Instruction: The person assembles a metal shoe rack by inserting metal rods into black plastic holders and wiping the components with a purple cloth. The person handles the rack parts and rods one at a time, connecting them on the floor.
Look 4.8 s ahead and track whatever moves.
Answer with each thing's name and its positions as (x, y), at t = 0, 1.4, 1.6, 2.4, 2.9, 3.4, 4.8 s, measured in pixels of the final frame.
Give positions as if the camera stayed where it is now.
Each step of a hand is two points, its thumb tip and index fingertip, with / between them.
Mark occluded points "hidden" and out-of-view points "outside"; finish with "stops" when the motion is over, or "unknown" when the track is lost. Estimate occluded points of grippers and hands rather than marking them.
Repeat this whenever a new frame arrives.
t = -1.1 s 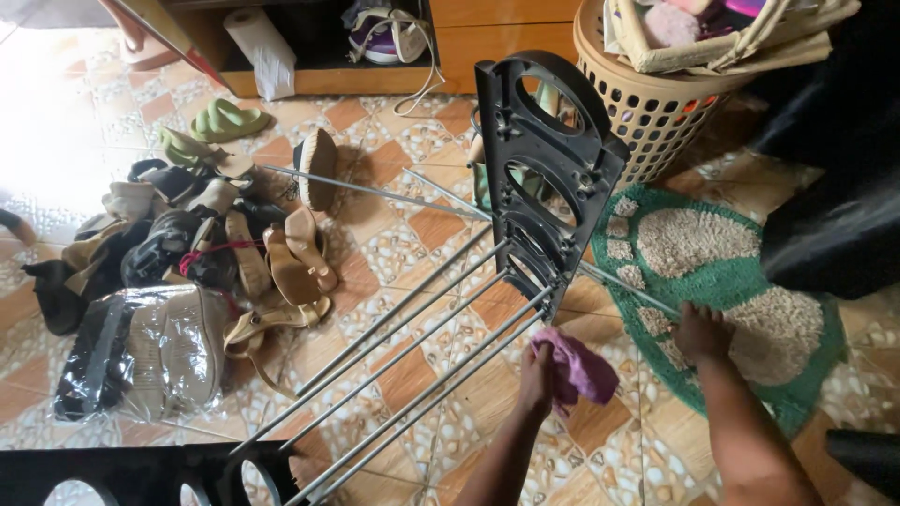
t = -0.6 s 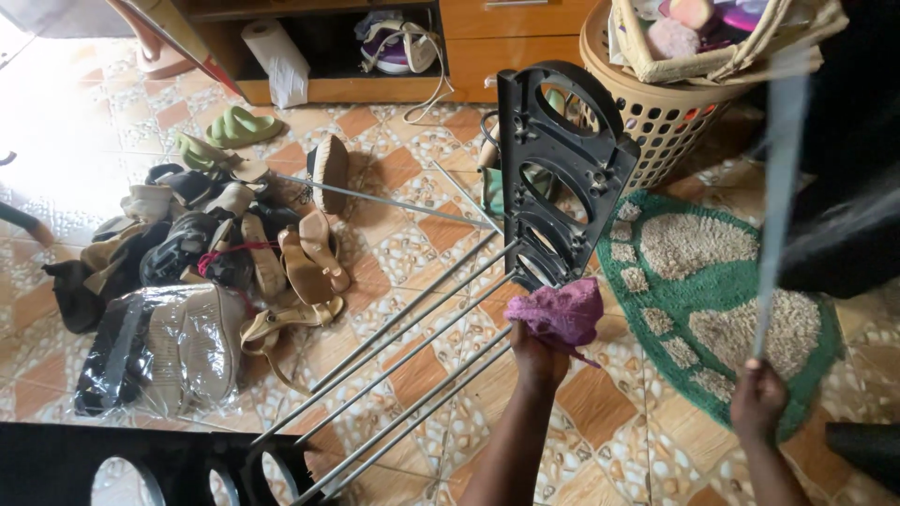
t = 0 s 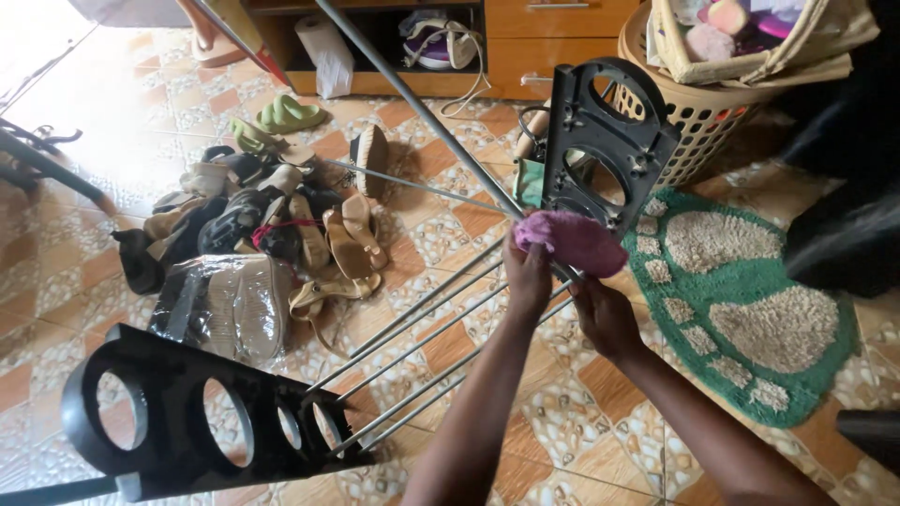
purple cloth: (570, 242) (569, 364) stops
metal rod: (447, 138) (398, 273) (411, 335) (421, 354) (431, 346) (434, 341) (433, 348)
shoe rack frame with black plastic side panels: (602, 169) (602, 169) (602, 169) (586, 184) (584, 181) (577, 180) (586, 180)
left hand: (532, 227)/(534, 216) (535, 296)/(521, 256) (541, 330)/(532, 277) (502, 302)/(518, 271) (506, 301)/(515, 276) (501, 299)/(506, 277) (513, 299)/(518, 279)
right hand: (573, 289)/(572, 285) (578, 288)/(592, 286) (564, 299)/(579, 291) (624, 220)/(599, 198) (623, 213)/(598, 190) (620, 214)/(592, 196) (612, 212)/(595, 194)

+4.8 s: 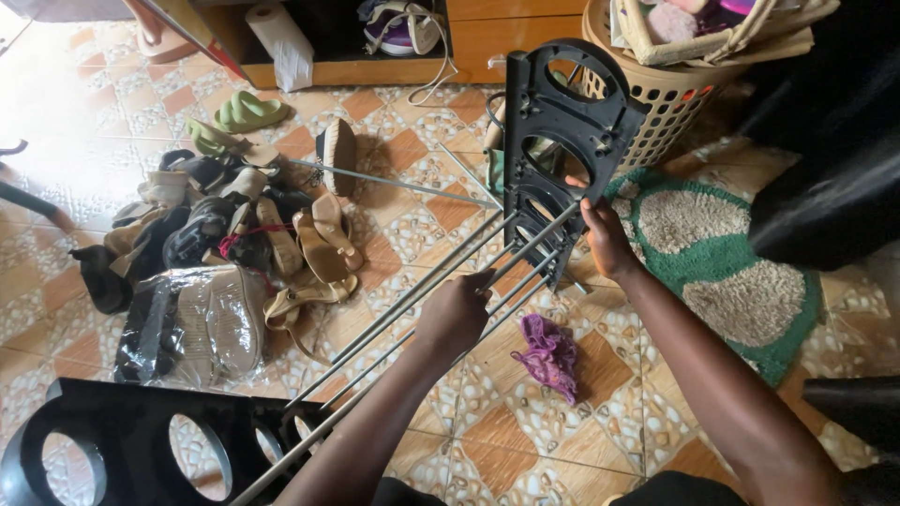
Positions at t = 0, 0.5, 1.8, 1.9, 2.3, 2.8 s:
metal rod: (408, 349) (413, 349) (450, 296) (450, 302) (464, 287) (467, 286)
shoe rack frame with black plastic side panels: (560, 166) (564, 162) (636, 144) (628, 154) (619, 150) (607, 152)
left hand: (488, 294)/(493, 273) (493, 294)/(495, 276) (523, 271)/(529, 256) (512, 280)/(522, 263) (391, 360)/(370, 305) (343, 374)/(358, 335)
right hand: (587, 198)/(569, 180) (571, 211)/(569, 181) (548, 259)/(539, 216) (510, 277)/(484, 221) (486, 292)/(488, 270) (409, 348)/(379, 308)

